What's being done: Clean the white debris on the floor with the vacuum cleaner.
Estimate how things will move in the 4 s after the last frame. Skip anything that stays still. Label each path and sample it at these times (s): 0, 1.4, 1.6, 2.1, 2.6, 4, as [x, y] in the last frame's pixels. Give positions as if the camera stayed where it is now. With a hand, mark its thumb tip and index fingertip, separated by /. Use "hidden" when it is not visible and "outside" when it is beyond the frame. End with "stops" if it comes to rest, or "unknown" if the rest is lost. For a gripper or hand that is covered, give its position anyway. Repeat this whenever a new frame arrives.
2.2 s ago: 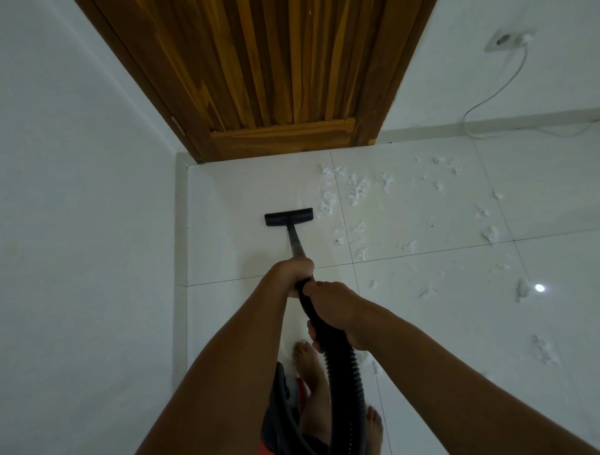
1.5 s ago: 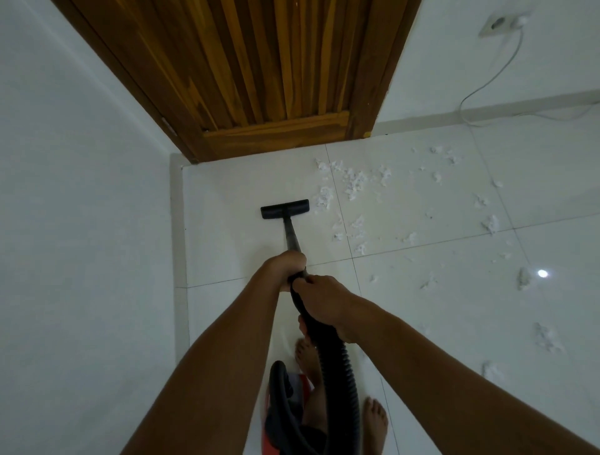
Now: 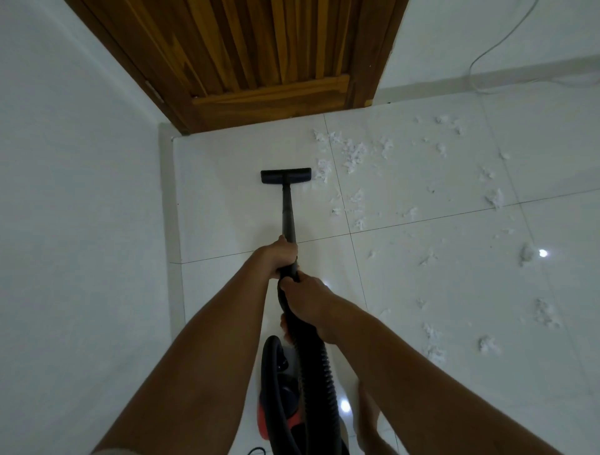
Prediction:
black vacuum wand with floor nozzle and hose: [290, 232] [373, 404] [380, 434] outside outside outside
left hand: [293, 245]/[288, 240] [371, 403]/[373, 404] [376, 434]/[380, 444] outside outside outside
right hand: [283, 283]/[279, 287] outside outside outside outside outside

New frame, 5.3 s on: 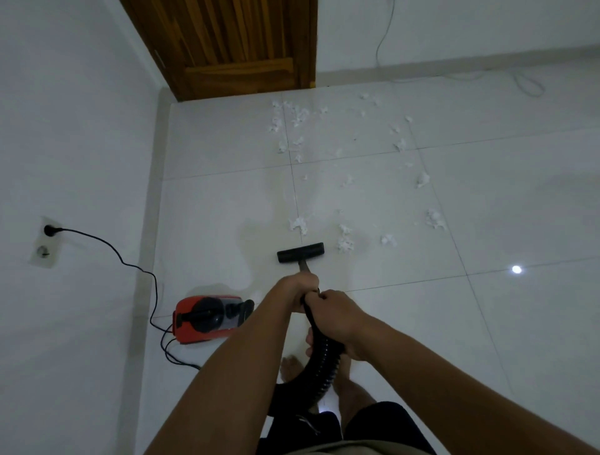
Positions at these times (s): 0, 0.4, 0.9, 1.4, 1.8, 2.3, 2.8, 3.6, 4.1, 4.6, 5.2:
black vacuum wand with floor nozzle and hose: [304, 268] [323, 272] [330, 276] [330, 267] [330, 264] [331, 263] [329, 274] [325, 248] [320, 207] [303, 171] [289, 167]
left hand: [312, 281]/[313, 286] [328, 300]/[333, 305] [337, 294]/[323, 282] [339, 287]/[325, 274] [341, 282]/[325, 273] [342, 280]/[328, 272] [339, 293]/[324, 283] [331, 262]/[318, 257] [324, 228]/[329, 233] [311, 186]/[314, 193] [299, 185]/[299, 196]
right hand: [311, 299]/[308, 303] [336, 309]/[333, 323] [346, 317]/[336, 333] [345, 309]/[337, 320] [344, 313]/[343, 314] [348, 313]/[349, 309] [342, 323]/[345, 320] [339, 288]/[334, 294] [332, 221]/[329, 235] [310, 182]/[308, 196] [297, 174]/[294, 189]

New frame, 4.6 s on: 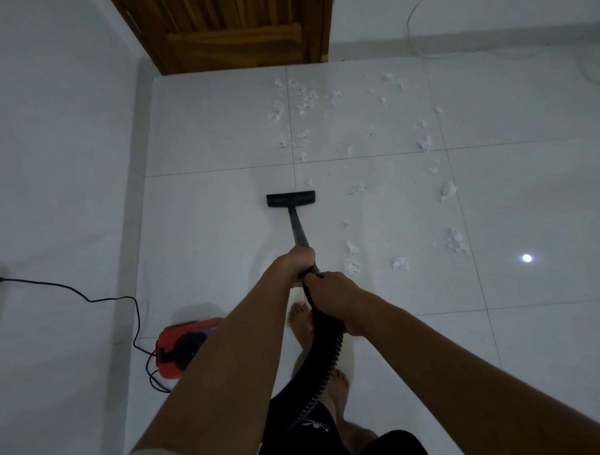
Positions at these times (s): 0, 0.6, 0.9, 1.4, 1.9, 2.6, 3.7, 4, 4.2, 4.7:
black vacuum wand with floor nozzle and hose: [301, 240] [281, 238] [274, 222] [267, 182] [272, 155] [273, 149] [238, 123] [238, 128] [243, 123] [250, 96]
left hand: [312, 253]/[315, 256] [295, 254]/[295, 262] [285, 241]/[284, 248] [277, 201]/[273, 204] [282, 175]/[274, 172] [282, 171]/[272, 166] [249, 149]/[254, 158] [249, 154]/[253, 165] [253, 147]/[256, 157] [258, 118]/[254, 120]
right hand: [308, 279]/[304, 289] [288, 278]/[284, 293] [280, 259]/[277, 273] [265, 211]/[263, 226] [272, 185]/[274, 201] [271, 182]/[273, 196] [231, 145]/[230, 155] [229, 144]/[228, 162] [236, 141]/[234, 155] [240, 111]/[238, 115]

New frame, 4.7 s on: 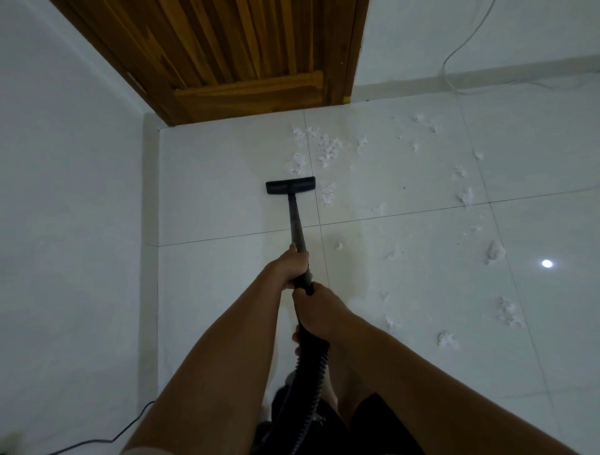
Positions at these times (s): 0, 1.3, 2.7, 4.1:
black vacuum wand with floor nozzle and hose: [298, 239] [297, 205] [288, 161] [273, 115]
left hand: [305, 252]/[296, 243] [303, 222]/[293, 212] [295, 179]/[285, 171] [279, 134]/[279, 141]
right hand: [297, 292]/[296, 298] [303, 247]/[304, 237] [288, 202]/[290, 198] [265, 133]/[264, 143]

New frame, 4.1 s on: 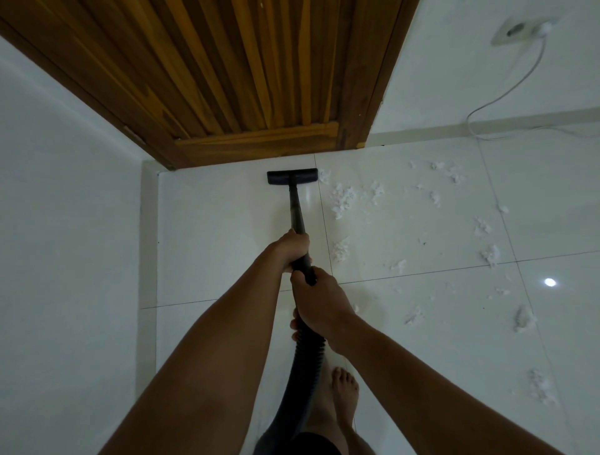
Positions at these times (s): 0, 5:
black vacuum wand with floor nozzle and hose: [299, 226] outside
left hand: [303, 237]/[302, 238] outside
right hand: [296, 273]/[293, 279] outside

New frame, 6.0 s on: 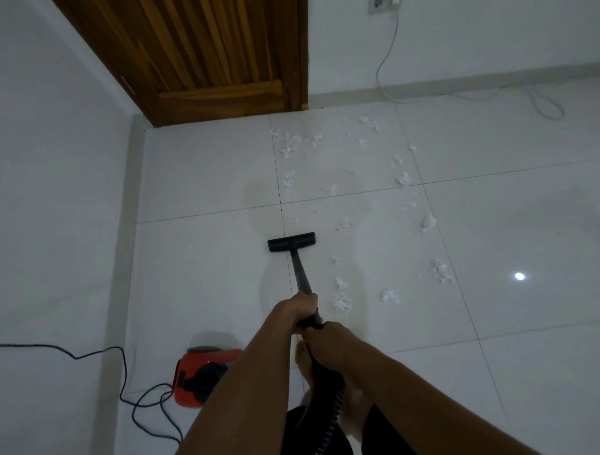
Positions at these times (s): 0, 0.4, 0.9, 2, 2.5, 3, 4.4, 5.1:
black vacuum wand with floor nozzle and hose: [304, 284] [298, 264] [300, 259] [299, 219] [292, 193] [289, 180] [277, 138] [279, 133]
left hand: [312, 297]/[309, 303] [306, 281]/[306, 289] [309, 273]/[302, 272] [309, 241]/[300, 237] [301, 217]/[290, 213] [296, 201]/[287, 197] [285, 154]/[277, 155] [286, 146]/[277, 146]
right hand: [312, 329]/[306, 339] [302, 305]/[298, 319] [307, 299]/[302, 308] [306, 244]/[303, 245] [296, 219]/[295, 220] [285, 208]/[284, 215] [269, 152]/[275, 174] [277, 155]/[281, 172]

